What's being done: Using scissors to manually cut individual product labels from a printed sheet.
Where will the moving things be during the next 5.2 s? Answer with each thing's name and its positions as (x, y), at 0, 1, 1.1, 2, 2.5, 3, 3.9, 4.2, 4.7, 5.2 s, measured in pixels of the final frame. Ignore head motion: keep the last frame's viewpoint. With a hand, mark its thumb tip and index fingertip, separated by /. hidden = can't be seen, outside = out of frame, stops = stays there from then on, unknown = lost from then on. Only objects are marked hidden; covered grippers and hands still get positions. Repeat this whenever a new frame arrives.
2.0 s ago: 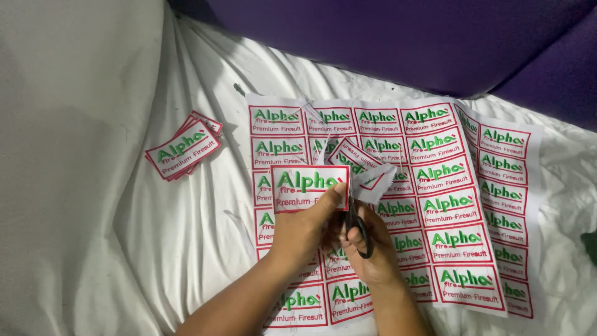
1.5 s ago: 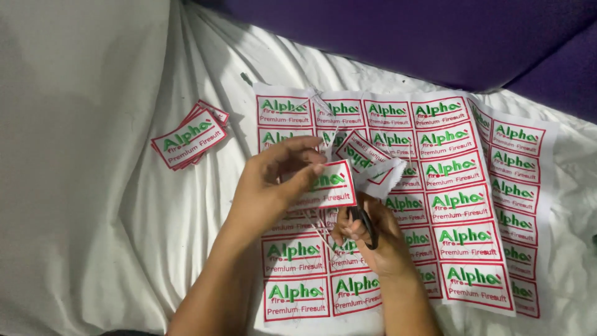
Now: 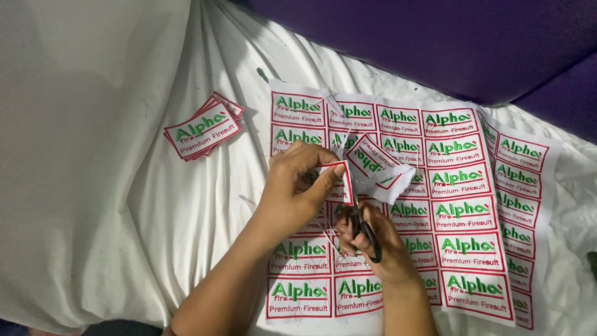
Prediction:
cut-out Alpha label: (319, 186) (319, 187) (319, 187) (320, 188) (320, 188) (321, 190) (322, 194) stops
left hand: (343, 166)/(337, 173) (339, 169)/(335, 177) (339, 168)/(335, 178) (343, 171)/(340, 177) (342, 170)/(340, 179) (344, 173)/(341, 183) (348, 175)/(343, 189) (347, 175)/(343, 189) (349, 179)/(345, 191) (347, 183)/(349, 187)

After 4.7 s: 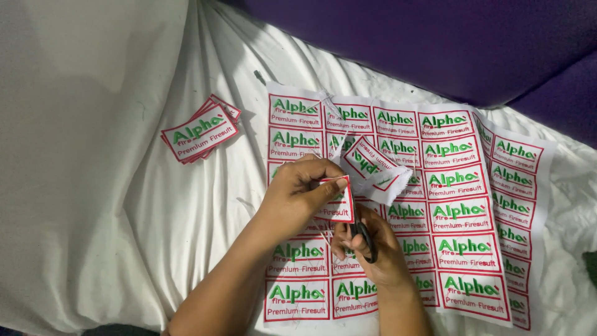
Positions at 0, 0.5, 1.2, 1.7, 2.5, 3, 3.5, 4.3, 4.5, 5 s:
black-handled scissors: (355, 217) (356, 219) (357, 215) (386, 197) (406, 197) (405, 197) (408, 196) (411, 197) (391, 203) (369, 210)
cut-out Alpha label: (321, 198) (321, 199) (321, 200) (330, 191) (357, 222) (357, 220) (361, 218) (367, 212) (357, 195) (346, 189)
left hand: (345, 181)/(341, 193) (344, 185)/(345, 189) (345, 185)/(344, 192) (345, 175)/(342, 182) (374, 212)/(375, 186) (379, 207)/(384, 180) (387, 205)/(388, 180) (375, 192)/(375, 192) (356, 172)/(356, 174) (347, 166)/(344, 152)
right hand: (354, 239)/(350, 234) (355, 239)/(345, 227) (353, 236)/(347, 226) (368, 214)/(374, 204) (379, 202)/(398, 211) (378, 202)/(397, 211) (383, 200)/(400, 211) (392, 198)/(404, 205) (391, 225)/(375, 227) (379, 234)/(361, 243)

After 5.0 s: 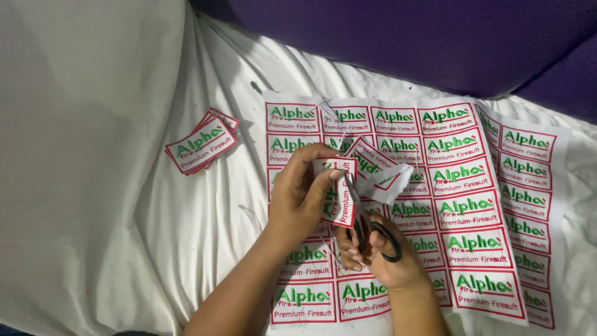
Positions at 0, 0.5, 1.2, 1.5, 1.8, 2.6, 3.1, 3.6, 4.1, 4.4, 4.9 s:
black-handled scissors: (362, 212) (359, 212) (358, 215) (373, 210) (362, 209) (395, 199) (412, 189) (410, 175) (397, 143) (442, 127) (435, 150)
cut-out Alpha label: (337, 192) (337, 200) (336, 198) (338, 196) (337, 194) (348, 206) (365, 204) (355, 188) (350, 160) (380, 133) (365, 133)
left hand: (335, 169)/(333, 156) (335, 170)/(336, 175) (335, 173)/(338, 181) (328, 168)/(332, 170) (326, 172)/(326, 160) (345, 170)/(354, 167) (338, 164)/(340, 155) (359, 190)/(361, 166) (356, 158)/(333, 129) (395, 139)/(381, 132) (371, 137)/(364, 132)
right hand: (372, 235)/(357, 246) (380, 236)/(357, 251) (377, 238)/(360, 249) (394, 238)/(364, 247) (371, 236)/(359, 243) (373, 218)/(385, 210) (386, 199)/(404, 207) (387, 178)/(414, 189) (383, 158)/(411, 164) (410, 134)/(435, 151) (406, 148)/(431, 165)

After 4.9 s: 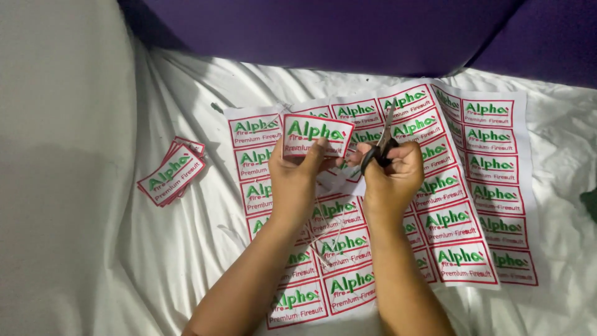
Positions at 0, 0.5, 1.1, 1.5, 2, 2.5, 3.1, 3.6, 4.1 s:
black-handled scissors: (383, 142) (385, 143) (378, 144) (349, 149) (381, 147) (377, 148) (372, 147) (368, 153) (354, 155)
cut-out Alpha label: (317, 137) (315, 139) (311, 143) (315, 148) (312, 138) (335, 127) (336, 121) (330, 125) (310, 117)
left hand: (323, 140)/(316, 136) (322, 142)/(317, 139) (322, 144)/(317, 144) (329, 149)/(323, 148) (324, 148)/(296, 123) (342, 155)/(303, 119) (339, 155)/(335, 144) (334, 151)/(334, 150) (303, 143)/(310, 150)
right hand: (357, 144)/(382, 156) (361, 143)/(385, 153) (356, 146)/(381, 155) (341, 156)/(364, 161) (359, 149)/(380, 157) (353, 148)/(366, 158) (347, 154)/(367, 162) (344, 159)/(368, 168) (334, 166)/(344, 169)

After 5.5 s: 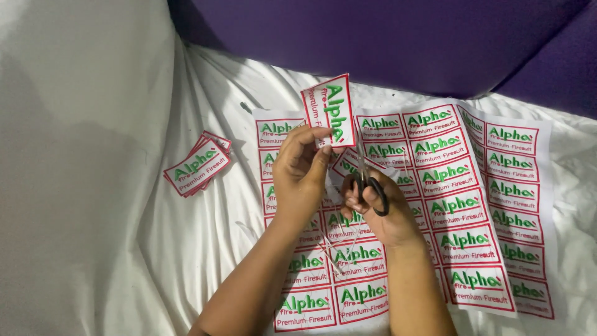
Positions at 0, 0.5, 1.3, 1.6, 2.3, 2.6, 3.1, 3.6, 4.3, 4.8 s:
black-handled scissors: (362, 170) (357, 174) (351, 174) (356, 173) (351, 173) stops
right hand: (365, 189)/(353, 194) (361, 190)/(348, 201) (351, 190)/(347, 202) (361, 189)/(350, 200) (360, 191)/(350, 206) (367, 190)/(353, 207) (366, 190)/(354, 208) (369, 189)/(355, 207) stops

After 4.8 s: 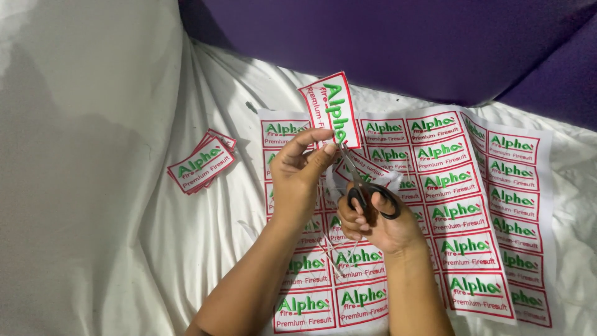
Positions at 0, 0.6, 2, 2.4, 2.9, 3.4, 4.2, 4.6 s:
black-handled scissors: (356, 177) (356, 178) (372, 175) (394, 164) (421, 169) (399, 168) (413, 168) (419, 167)
cut-out Alpha label: (331, 112) (328, 111) (328, 111) (334, 110) (384, 141) (353, 154) (360, 162) (362, 159)
left hand: (332, 147)/(328, 135) (332, 150)/(325, 135) (329, 150)/(323, 135) (330, 156)/(329, 130) (348, 166)/(365, 142) (348, 150)/(350, 150) (320, 139)/(332, 155) (313, 133)/(319, 136)
right hand: (377, 193)/(358, 210) (377, 194)/(360, 212) (388, 194)/(370, 205) (377, 179)/(375, 179) (388, 171)/(406, 169) (372, 177)/(390, 173) (383, 172)/(404, 170) (388, 170)/(410, 172)

